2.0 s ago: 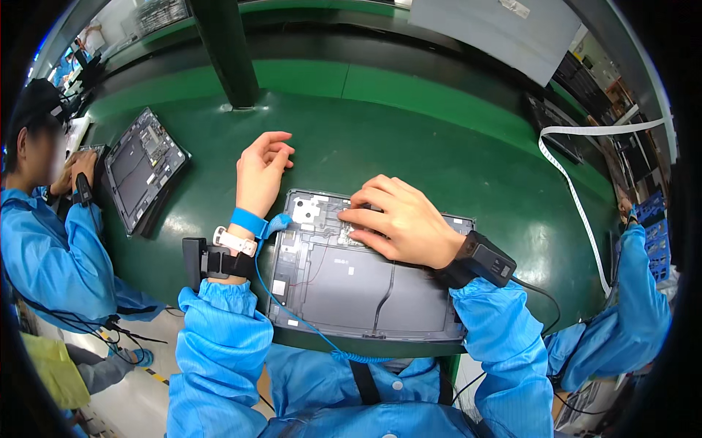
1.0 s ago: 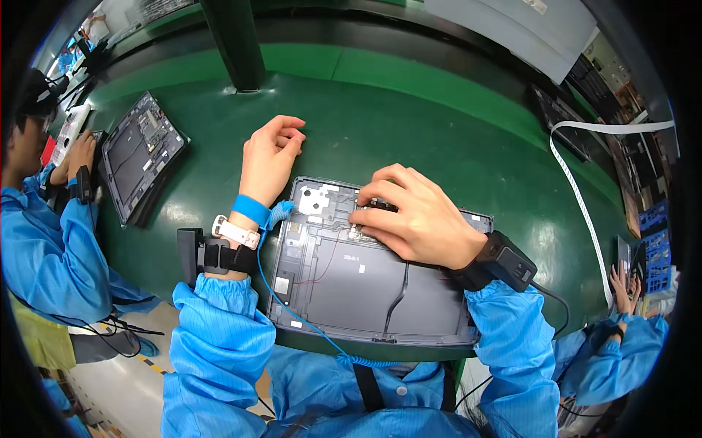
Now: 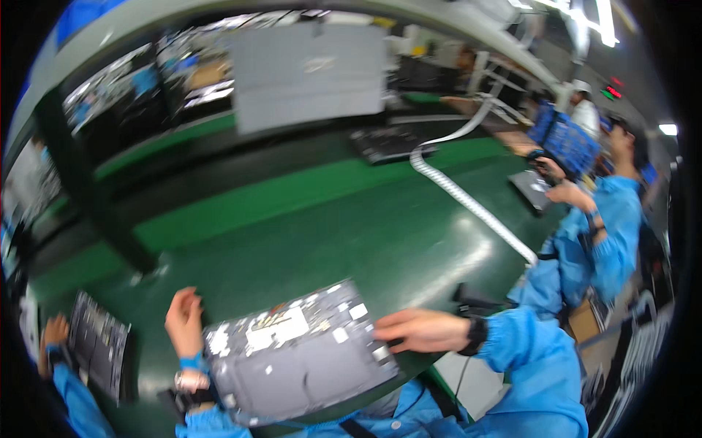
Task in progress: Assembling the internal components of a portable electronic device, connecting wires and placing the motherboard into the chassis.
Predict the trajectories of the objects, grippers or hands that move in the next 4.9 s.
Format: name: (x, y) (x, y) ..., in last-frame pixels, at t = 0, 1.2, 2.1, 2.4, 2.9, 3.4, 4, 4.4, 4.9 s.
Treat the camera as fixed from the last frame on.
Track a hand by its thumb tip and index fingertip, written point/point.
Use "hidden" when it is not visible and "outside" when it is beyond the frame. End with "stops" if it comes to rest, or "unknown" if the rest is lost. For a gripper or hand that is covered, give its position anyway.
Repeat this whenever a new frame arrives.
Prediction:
gray tablet chassis: (298, 353) (195, 197) (160, 212) stops
gray tablet chassis: (389, 143) (389, 143) (368, 151) (358, 151) (346, 145) (322, 258) (330, 361) (333, 356) (334, 354)
motherboard with metal shield: hidden (396, 136) (364, 139) (356, 139) (344, 132) (316, 223) (313, 330) (321, 324) (327, 320)
left hand: (194, 300)/(192, 290) (186, 304)/(188, 299) (177, 311)/(178, 306) (177, 311)/(178, 306) (182, 309)/(181, 304) (182, 293)/(178, 283) (290, 332)/(281, 310) (301, 340)/(289, 319) (305, 339)/(295, 316)
right hand: (378, 327)/(366, 329) (218, 189)/(218, 197) (398, 152)/(412, 152) (386, 160)/(396, 160) (373, 156)/(373, 154) (394, 252)/(380, 248) (404, 320)/(404, 306) (396, 295)/(390, 285) (404, 313)/(403, 309)

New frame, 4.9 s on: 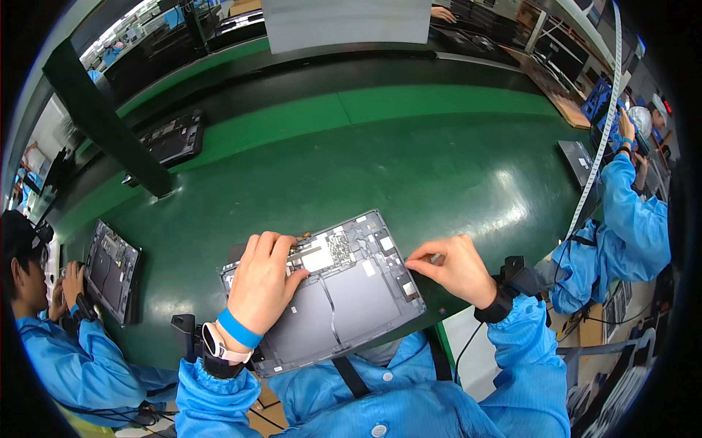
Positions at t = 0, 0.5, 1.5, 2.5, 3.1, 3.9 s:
motherboard with metal shield: (320, 255) (326, 253) (333, 251) stops
left hand: (301, 272)/(294, 246) (324, 266)/(322, 238) (329, 246)/(316, 234) (333, 252)/(334, 240) (344, 260)/(341, 253) (333, 262)/(341, 253)
right hand: (411, 264)/(412, 259) (363, 236)/(363, 230) (369, 245)/(364, 239) (371, 258)/(369, 250) (362, 257)/(362, 250) (369, 240)/(370, 233)

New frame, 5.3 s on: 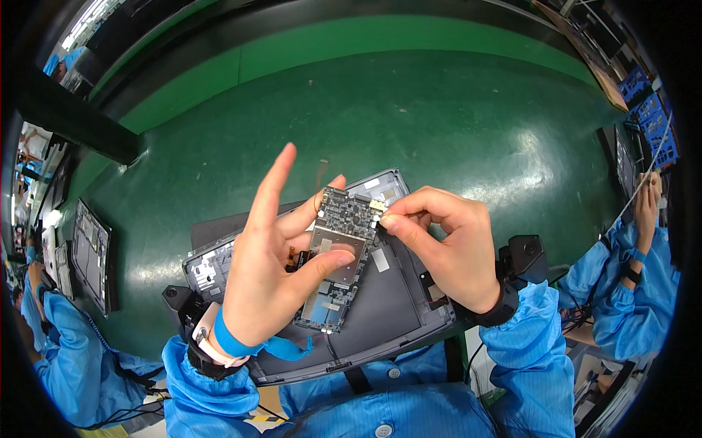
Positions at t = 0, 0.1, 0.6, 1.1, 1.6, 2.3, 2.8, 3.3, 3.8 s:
motherboard with metal shield: (339, 258) (337, 259) (337, 259) (324, 250) (323, 249) (325, 249) (318, 250) (332, 247) (331, 247)
left hand: (346, 255)/(301, 152) (346, 256)/(305, 157) (335, 259)/(323, 180) (337, 240)/(321, 171) (339, 238)/(321, 168) (338, 237)/(324, 167) (332, 239)/(319, 168) (344, 252)/(347, 237) (340, 249)/(342, 244)
right hand: (386, 219)/(389, 212) (385, 220)/(389, 213) (383, 220)/(387, 213) (507, 257)/(494, 259) (481, 264)/(463, 270) (471, 307)/(444, 315) (530, 236)/(496, 229) (364, 258)/(388, 256) (366, 262)/(394, 260)

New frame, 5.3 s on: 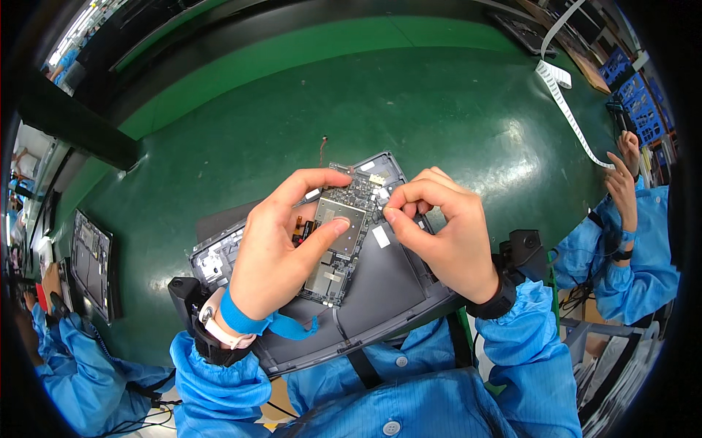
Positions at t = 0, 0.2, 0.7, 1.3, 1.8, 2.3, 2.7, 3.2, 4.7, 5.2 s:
motherboard with metal shield: (341, 233) (343, 234) (345, 233) (347, 233) (349, 231) (350, 229) (349, 231) (350, 231) (323, 201) (320, 214)
left hand: (349, 226)/(347, 182) (349, 228)/(349, 181) (349, 228)/(349, 172) (341, 226)/(333, 150) (341, 226)/(339, 154) (343, 228)/(337, 153) (341, 232)/(339, 152) (337, 232)/(341, 154) (309, 209)/(299, 130) (306, 218)/(301, 193)
right hand: (392, 215)/(396, 207) (389, 212)/(393, 204) (391, 207)/(394, 201) (392, 206)/(394, 200) (393, 211)/(395, 201) (393, 207)/(398, 202) (392, 210)/(399, 202) (394, 208)/(402, 200) (376, 210)/(372, 191) (380, 225)/(365, 217)

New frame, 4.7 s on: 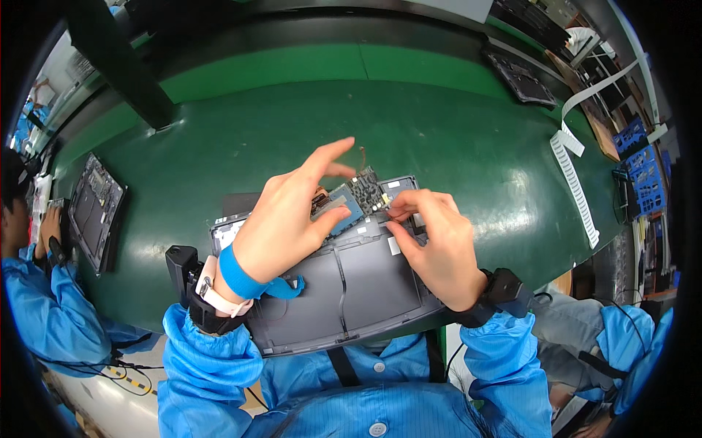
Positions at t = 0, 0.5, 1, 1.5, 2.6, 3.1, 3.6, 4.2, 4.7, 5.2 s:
gray tablet chassis: (335, 268) (335, 268) (335, 268) (335, 268) (335, 268) (335, 268) (335, 268) (345, 265) (349, 251) (280, 59)
motherboard with metal shield: (349, 206) (340, 216) (340, 220) (340, 220) (317, 230) (317, 230) (317, 230) (342, 226) (345, 212) (283, 38)
left hand: (342, 210)/(352, 141) (333, 217)/(333, 194) (333, 225)/(337, 201) (326, 236)/(336, 202) (226, 152)/(231, 133) (242, 154)/(246, 141) (243, 152)/(248, 141) (248, 151)/(253, 143) (232, 156)/(234, 144) (228, 166)/(221, 148)
right hand: (395, 224)/(399, 207) (396, 237)/(386, 228) (397, 243)/(386, 232) (383, 289)/(360, 272) (323, 245)/(296, 223) (295, 263)/(276, 233) (294, 264)/(281, 239) (451, 253)/(447, 227) (441, 223)/(421, 228) (344, 36)/(335, 46)

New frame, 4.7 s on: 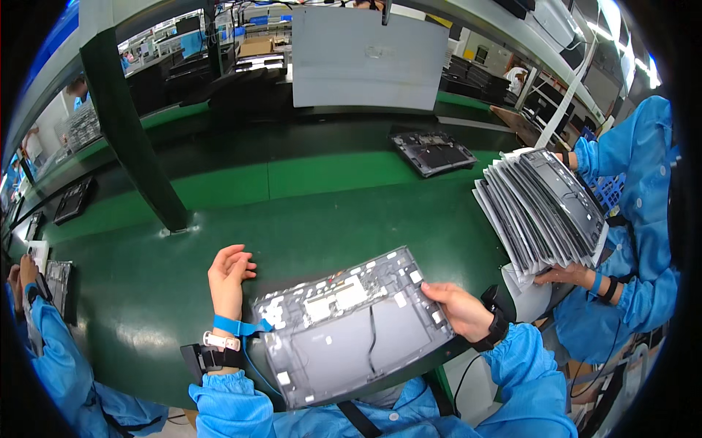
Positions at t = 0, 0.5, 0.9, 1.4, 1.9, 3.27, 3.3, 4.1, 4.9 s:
gray tablet chassis: (353, 326) (271, 173) (228, 175) (204, 177) stops
gray tablet chassis: (433, 152) (433, 152) (433, 152) (414, 155) (399, 157) (338, 287) (338, 287) (340, 291) (335, 302)
motherboard with metal shield: (344, 296) (271, 153) (229, 157) (201, 163) stops
left hand: (245, 258)/(244, 248) (240, 267)/(233, 251) (236, 268)/(231, 254) (234, 269)/(232, 257) (231, 268)/(229, 258) (258, 247)/(264, 255) (256, 246)/(262, 259) (273, 301)/(264, 326) (347, 284)/(348, 261)
right hand: (422, 284)/(408, 294) (320, 152)/(313, 160) (264, 150)/(272, 160) (433, 153)/(442, 151) (421, 165)/(433, 167) (410, 264)/(409, 248) (410, 265)/(409, 249) (417, 268)/(412, 255) (393, 294)/(386, 289)

